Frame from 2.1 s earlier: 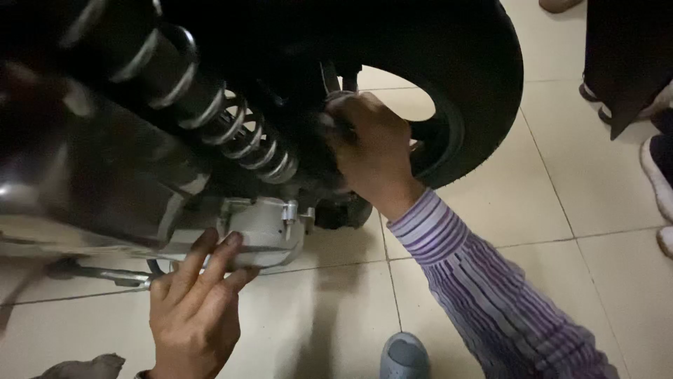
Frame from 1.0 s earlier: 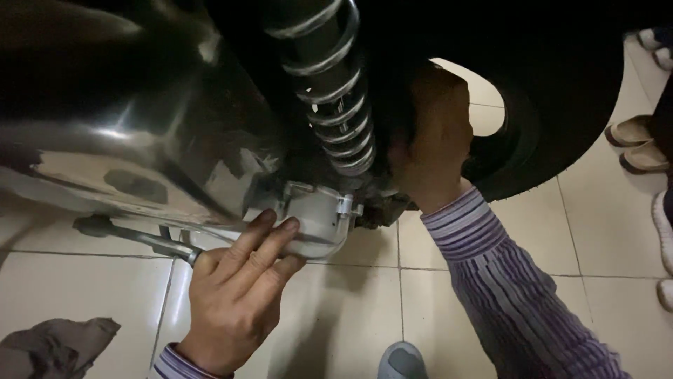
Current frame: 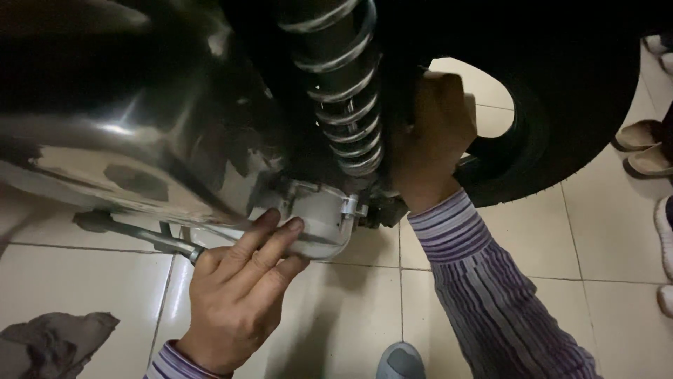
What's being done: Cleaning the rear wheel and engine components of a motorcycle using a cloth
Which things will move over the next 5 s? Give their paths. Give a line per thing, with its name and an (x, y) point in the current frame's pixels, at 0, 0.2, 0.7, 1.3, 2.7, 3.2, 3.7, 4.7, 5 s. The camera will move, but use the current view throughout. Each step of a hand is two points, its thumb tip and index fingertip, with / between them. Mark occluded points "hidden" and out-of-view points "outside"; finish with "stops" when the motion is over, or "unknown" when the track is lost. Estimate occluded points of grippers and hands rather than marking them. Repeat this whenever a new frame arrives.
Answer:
dark grey cleaning cloth: (402, 121) (406, 121) (402, 123) (398, 125) (411, 127) (402, 142) (400, 142) (408, 130) (429, 150)
left hand: (281, 262)/(302, 263) (277, 263)/(302, 262) (281, 259)/(304, 261) (283, 260)/(305, 261) (273, 265)/(303, 264) (282, 271)/(301, 270) (279, 269)/(307, 265) (270, 271)/(302, 263) (279, 267)/(302, 262)
right hand: (394, 112)/(409, 94) (406, 106)/(413, 78) (390, 106)/(395, 90) (385, 114)/(389, 80) (426, 115)/(414, 98) (405, 119)/(402, 126) (399, 105)/(407, 108) (434, 153)/(442, 98) (455, 156)/(446, 137)

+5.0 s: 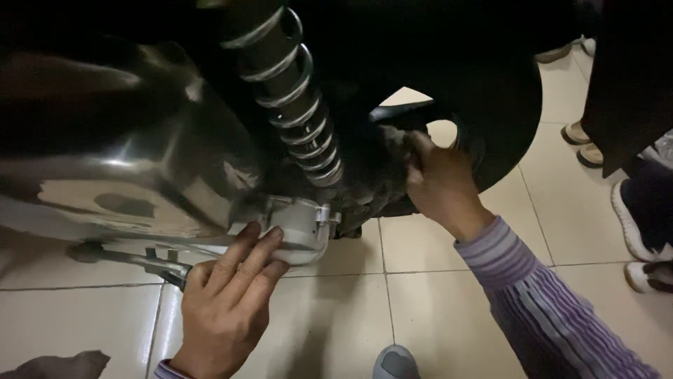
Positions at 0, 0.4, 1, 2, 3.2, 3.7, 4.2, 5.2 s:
dark grey cleaning cloth: (389, 158) (392, 159) (392, 156) (374, 139) (411, 170) (381, 158) (380, 150) (400, 157)
right hand: (411, 161)/(403, 145) (426, 170)/(413, 139) (395, 160)/(404, 157) (380, 146)/(387, 120) (428, 176)/(425, 170) (395, 160)/(394, 140) (381, 179)/(371, 136) (405, 171)/(406, 133)

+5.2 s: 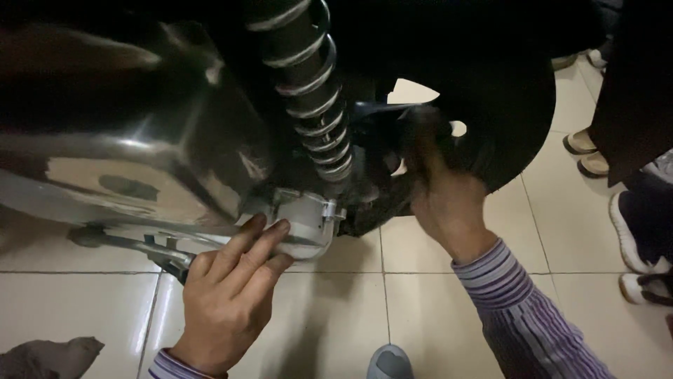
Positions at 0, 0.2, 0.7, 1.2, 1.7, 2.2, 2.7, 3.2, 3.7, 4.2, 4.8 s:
dark grey cleaning cloth: (408, 156) (387, 158) (401, 162) (418, 164) (435, 177) (412, 164) (423, 165) (390, 171) (412, 140) (392, 124) (404, 133)
black motorcycle rear wheel: (419, 114) (419, 114) (419, 114) (419, 114) (419, 114) (419, 114) (430, 117) (423, 121) (429, 122) (430, 122) (425, 118)
right hand: (412, 170)/(415, 132) (401, 175)/(392, 142) (419, 167)/(405, 125) (426, 154)/(440, 118) (449, 195)/(465, 137) (413, 178)/(431, 135) (428, 179)/(449, 132) (405, 178)/(403, 154) (413, 163)/(416, 115) (363, 149)/(355, 116) (426, 149)/(406, 116)

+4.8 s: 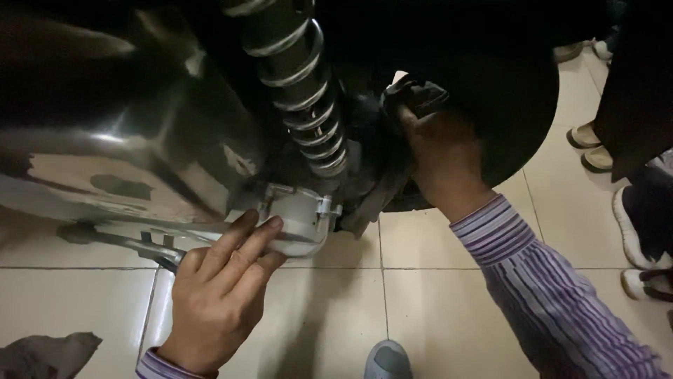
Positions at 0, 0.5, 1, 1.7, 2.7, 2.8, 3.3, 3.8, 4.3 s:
dark grey cleaning cloth: (402, 126) (416, 138) (405, 136) (411, 195) (392, 205) (415, 203) (425, 192) (426, 202) (435, 191)
black motorcycle rear wheel: (423, 111) (420, 109) (419, 113) (420, 124) (419, 123) (419, 123) (419, 123) (419, 123) (420, 128)
left hand: (258, 259)/(277, 258) (258, 260)/(280, 257) (262, 258)/(275, 260) (258, 255)/(272, 259) (262, 256)/(270, 261) (271, 252)/(269, 263) (273, 250)/(273, 260) (266, 255)/(268, 263) (254, 255)/(266, 264)
right hand: (424, 142)/(404, 108) (430, 150)/(453, 118) (425, 120)/(425, 98) (399, 209)/(393, 181) (422, 210)/(421, 205) (456, 211)/(454, 200) (457, 200)/(451, 160) (460, 197)/(452, 167) (475, 190)/(477, 180)

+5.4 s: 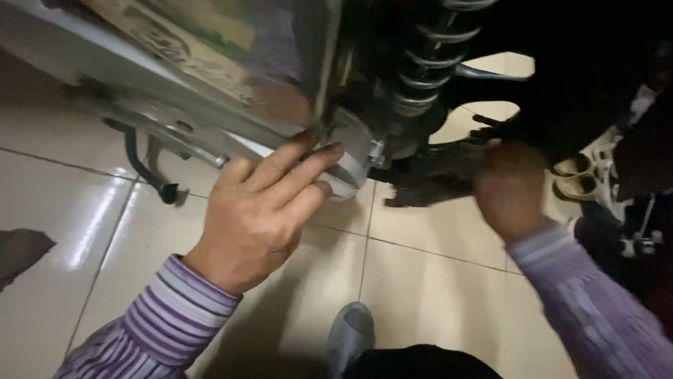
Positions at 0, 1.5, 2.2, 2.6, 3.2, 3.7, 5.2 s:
dark grey cleaning cloth: (444, 171) (425, 173) (422, 172) (426, 175) (452, 159) (429, 157) (448, 118)
black motorcycle rear wheel: (486, 95) (490, 91) (487, 93) (488, 88) (485, 88) (487, 89) (494, 84)
left hand: (318, 180)/(311, 198) (322, 173)/(313, 193) (327, 175)/(317, 189) (313, 172)/(313, 194) (314, 169)/(309, 198) (301, 172)/(311, 201) (322, 171)/(324, 188)
right hand: (494, 173)/(488, 159) (466, 177)/(470, 170) (457, 170)/(457, 162) (459, 184)/(459, 169) (495, 162)/(499, 127) (452, 172)/(463, 138) (451, 132)/(447, 123)

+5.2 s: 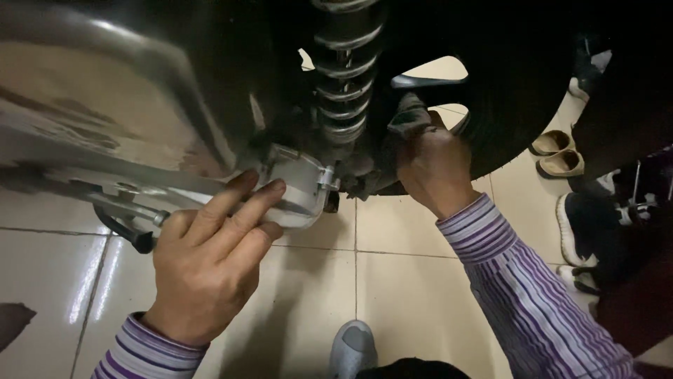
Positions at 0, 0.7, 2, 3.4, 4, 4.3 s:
dark grey cleaning cloth: (402, 132) (419, 127) (419, 168) (406, 158) (405, 153) (407, 144)
left hand: (262, 219)/(271, 232) (267, 224)/(275, 236) (258, 224)/(269, 246) (273, 222)/(279, 241) (273, 217)/(272, 242) (266, 218)/(279, 244)
right hand: (407, 145)/(402, 136) (426, 135)/(429, 150) (439, 177)/(442, 191) (411, 168)/(415, 150) (400, 164)/(409, 168) (407, 150)/(411, 124)

